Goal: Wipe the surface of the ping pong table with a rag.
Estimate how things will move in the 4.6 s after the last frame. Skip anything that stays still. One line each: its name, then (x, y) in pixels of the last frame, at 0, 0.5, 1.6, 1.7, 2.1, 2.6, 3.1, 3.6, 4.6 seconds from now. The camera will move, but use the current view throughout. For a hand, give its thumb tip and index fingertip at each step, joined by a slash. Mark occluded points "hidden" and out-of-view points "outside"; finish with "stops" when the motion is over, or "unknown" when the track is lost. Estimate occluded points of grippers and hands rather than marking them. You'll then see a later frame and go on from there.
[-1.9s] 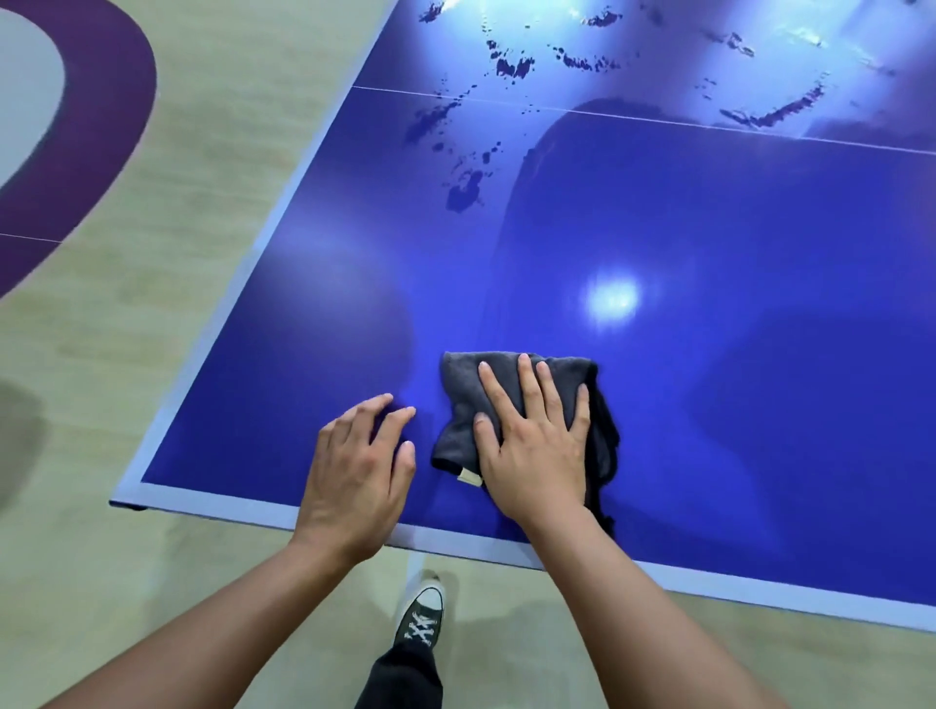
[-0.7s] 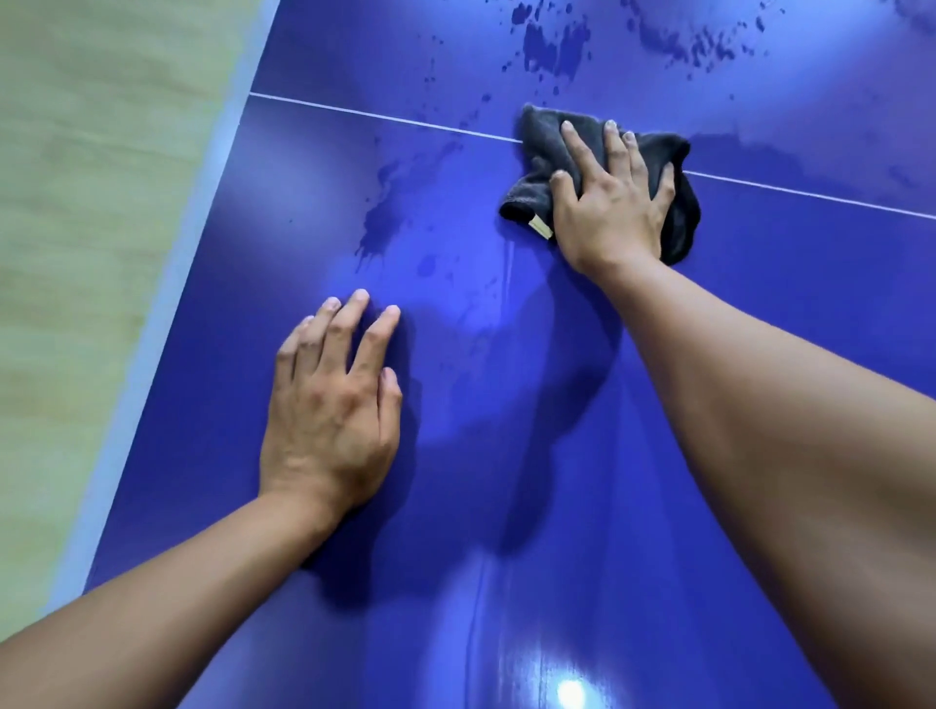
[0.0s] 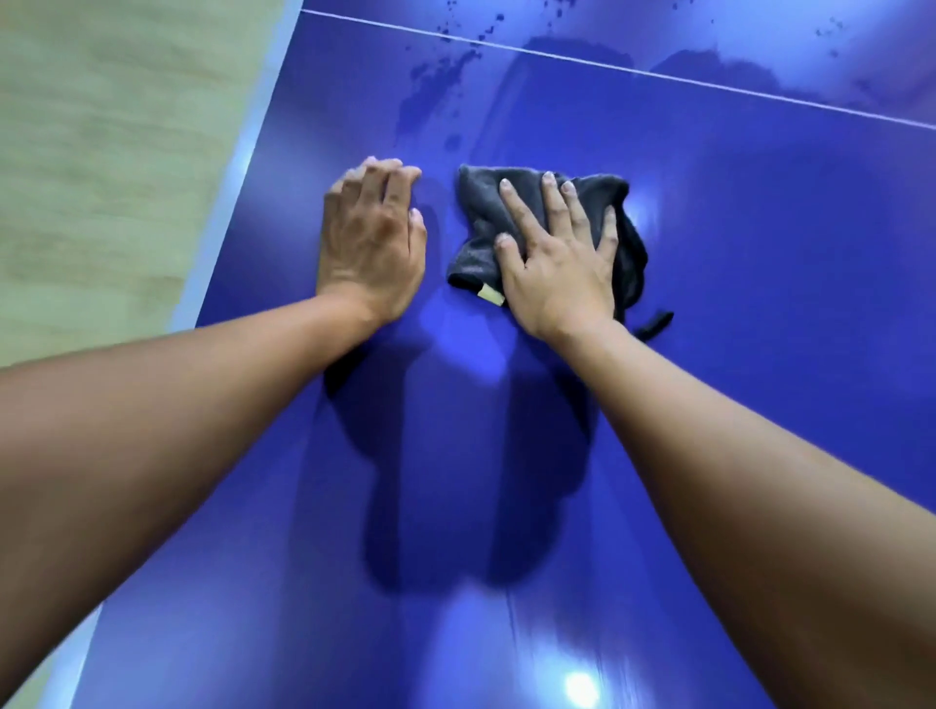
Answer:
dark gray rag: (550, 241) (498, 655) (592, 155) (596, 138) (800, 138) outside (632, 120) (615, 193) (865, 273)
left hand: (410, 219)/(408, 187) (361, 522)/(357, 460) (597, 314)/(604, 285) (647, 318)/(652, 287) (700, 291)/(677, 249) (704, 282)/(673, 246) (561, 295)/(545, 253) (605, 315)/(581, 266) (656, 421)/(643, 362)
right hand: (507, 237)/(513, 184) (434, 662)/(446, 575) (562, 147)/(560, 105) (569, 128)/(559, 89) (776, 127)/(771, 92) (933, 160)/outside (594, 110)/(600, 66) (593, 202)/(571, 162) (827, 268)/(816, 222)

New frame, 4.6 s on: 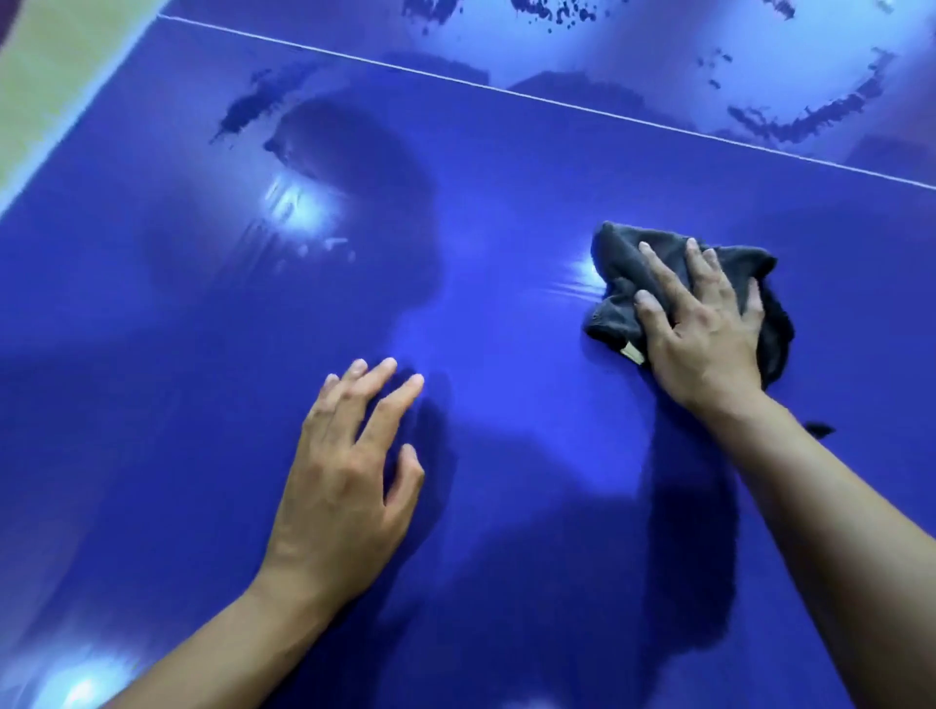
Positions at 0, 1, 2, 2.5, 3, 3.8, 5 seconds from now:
dark gray rag: (690, 301) (639, 404) (436, 451) (265, 514) (818, 678) (624, 703) outside
left hand: (402, 443)/(409, 378) outside/(388, 621) outside outside outside outside outside
right hand: (646, 293)/(648, 246) (593, 395)/(598, 337) (373, 449)/(402, 380) (187, 528)/(199, 444) (761, 664)/(786, 583) (547, 681)/(601, 593) outside

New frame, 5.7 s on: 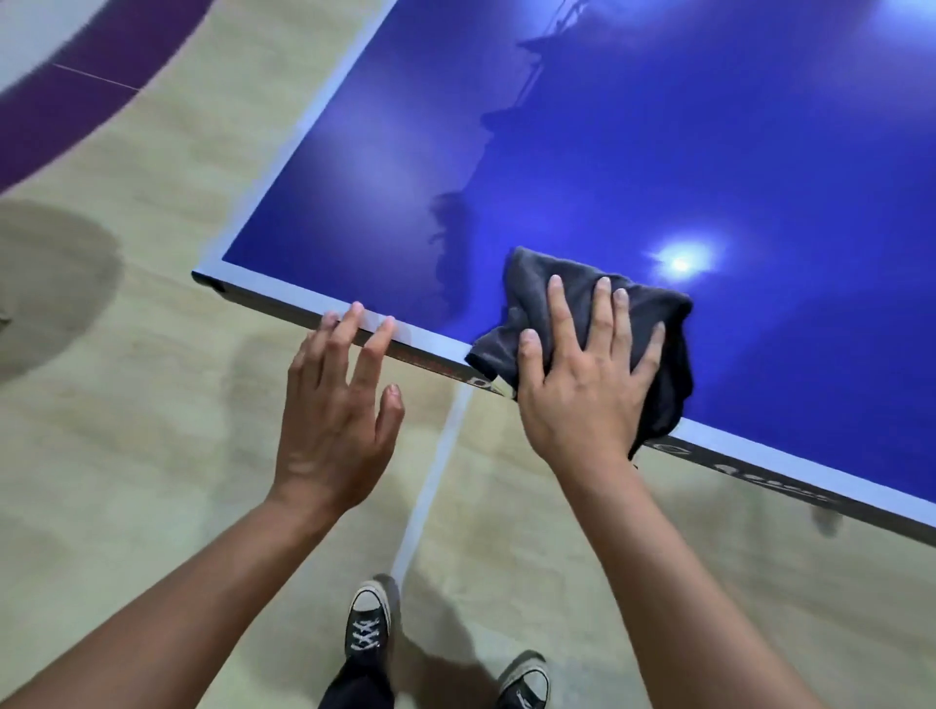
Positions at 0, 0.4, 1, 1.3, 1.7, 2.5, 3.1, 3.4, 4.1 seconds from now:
dark gray rag: (588, 344) (420, 276) (526, 95) (585, 8) outside outside (409, 144) (307, 261) (368, 86)
left hand: (383, 383)/(380, 322) (289, 304)/(288, 264) (387, 159)/(389, 122) (423, 35)/(418, 13) (429, 8)/outside outside (302, 102)/(323, 100) (212, 202)/(250, 195) (254, 108)/(289, 114)
right hand: (536, 335)/(566, 282) (374, 259)/(401, 209) (490, 74)/(521, 43) outside outside outside (367, 131)/(393, 99) (265, 259)/(289, 208) (334, 76)/(345, 43)

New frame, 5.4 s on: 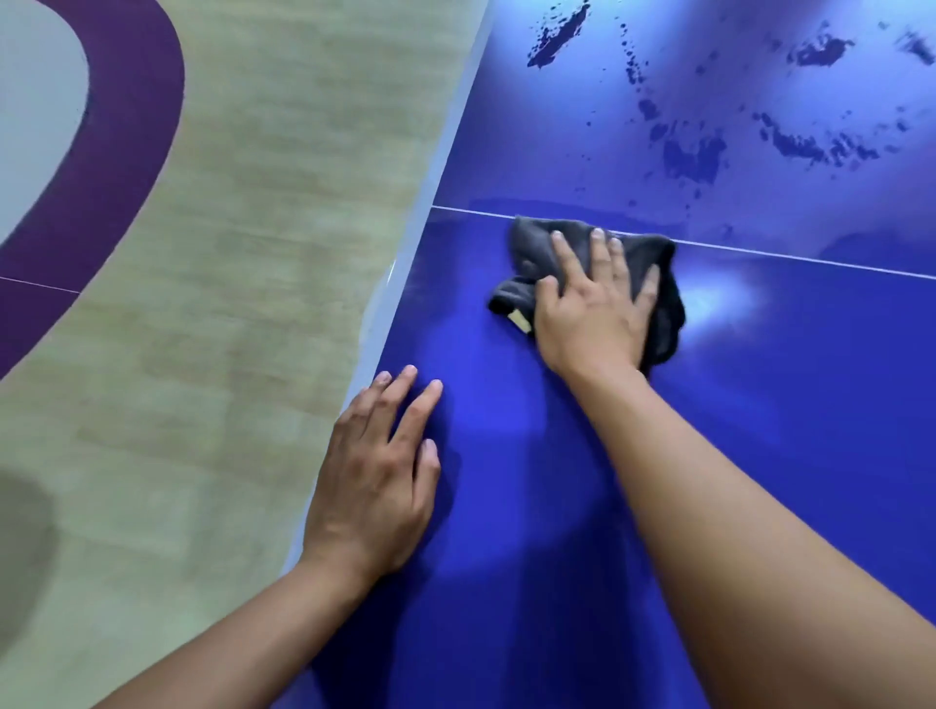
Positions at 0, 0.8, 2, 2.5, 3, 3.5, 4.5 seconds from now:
dark gray rag: (591, 289) (471, 269) (582, 480) (517, 515) (606, 606) (742, 706) outside
left hand: (423, 439)/(428, 386) (417, 440)/(427, 387) outside/(379, 636) outside/(377, 638) outside outside outside
right hand: (555, 275)/(563, 233) (433, 266)/(433, 226) (540, 475)/(548, 409) (459, 519)/(480, 446) (551, 604)/(552, 525) (670, 687)/(702, 603) outside

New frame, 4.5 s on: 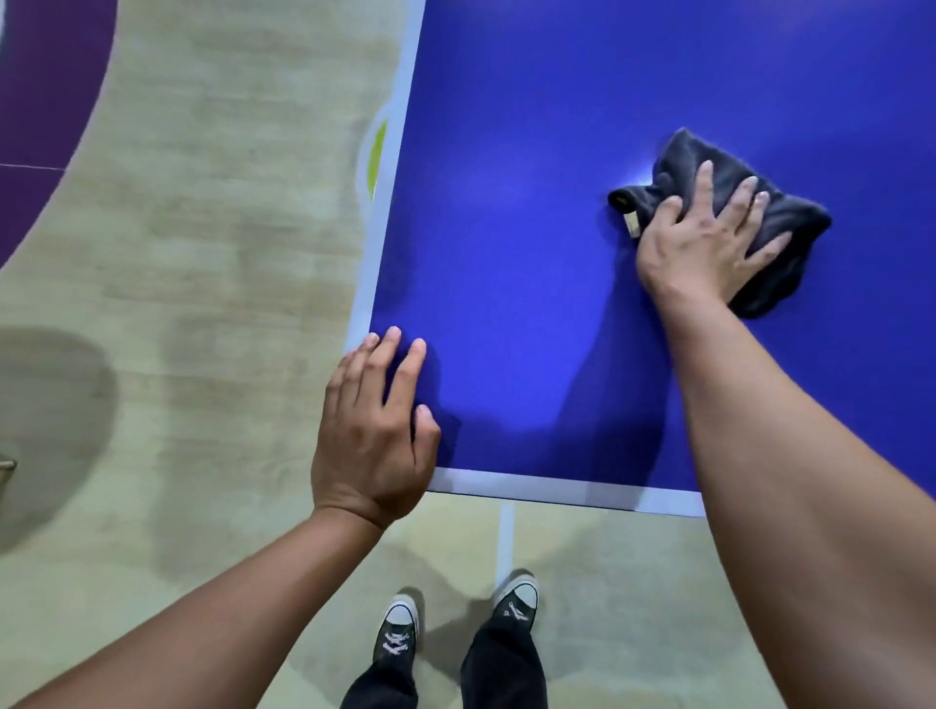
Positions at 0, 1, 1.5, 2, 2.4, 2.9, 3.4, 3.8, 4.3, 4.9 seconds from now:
dark gray rag: (720, 221) (579, 435) (678, 221) (575, 420) (570, 447) (541, 488) (242, 292) (53, 65) outside outside
left hand: (416, 403)/(409, 346) (389, 534)/(397, 473) (442, 397)/(437, 347) (444, 401)/(435, 351) (434, 496)/(423, 439) (371, 612)/(373, 568) outside/(40, 392) outside outside outside
right hand: (677, 205)/(708, 172) (534, 435)/(551, 374) (631, 210)/(658, 173) (527, 425)/(546, 366) (524, 450)/(534, 405) (497, 484)/(494, 458) (260, 301)/(253, 241) (74, 43)/outside outside outside

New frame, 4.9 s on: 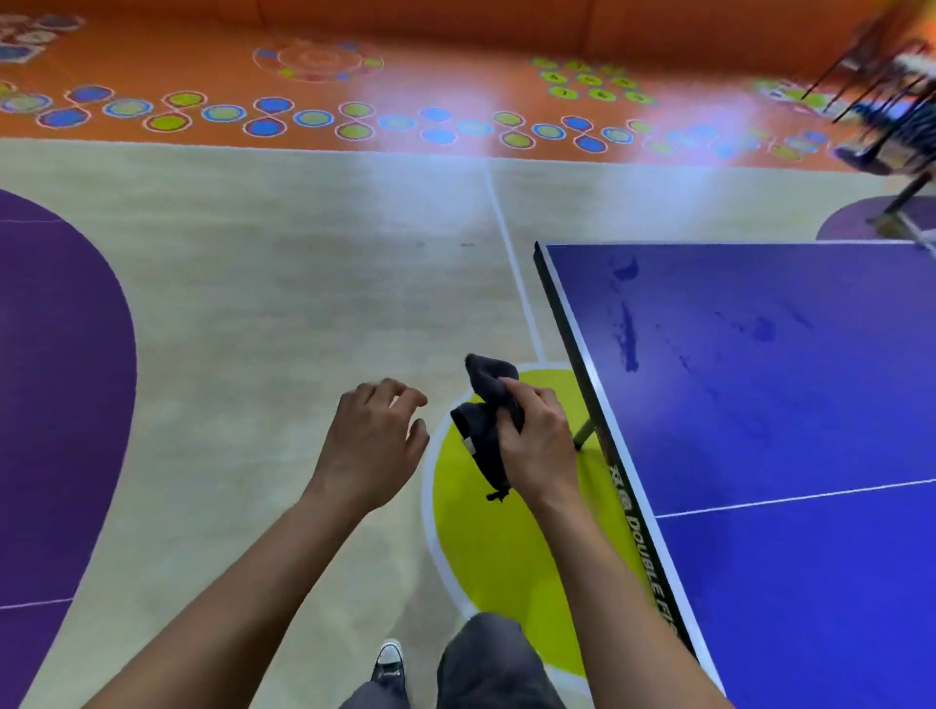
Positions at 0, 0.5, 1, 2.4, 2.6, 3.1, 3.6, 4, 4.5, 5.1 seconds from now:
dark gray rag: (488, 421) (517, 268) (553, 191) (605, 295) (570, 271) (567, 241) (566, 248) (570, 251) (588, 292) (638, 433)
left hand: (415, 421)/(414, 413) (462, 242)/(459, 250) (501, 169)/(500, 178) (616, 241)/(616, 255) (617, 239)/(622, 257) (632, 258)/(645, 274) (632, 256)/(646, 274) (631, 260)/(645, 275) (666, 312)/(674, 328) (694, 362)/(711, 384)
right hand: (504, 407)/(498, 384) (529, 257)/(529, 244) (564, 186)/(567, 176) (599, 293)/(614, 305) (565, 270)/(577, 280) (576, 240)/(581, 251) (580, 248)/(585, 263) (583, 255)/(587, 268) (605, 298)/(608, 314) (665, 434)/(670, 464)

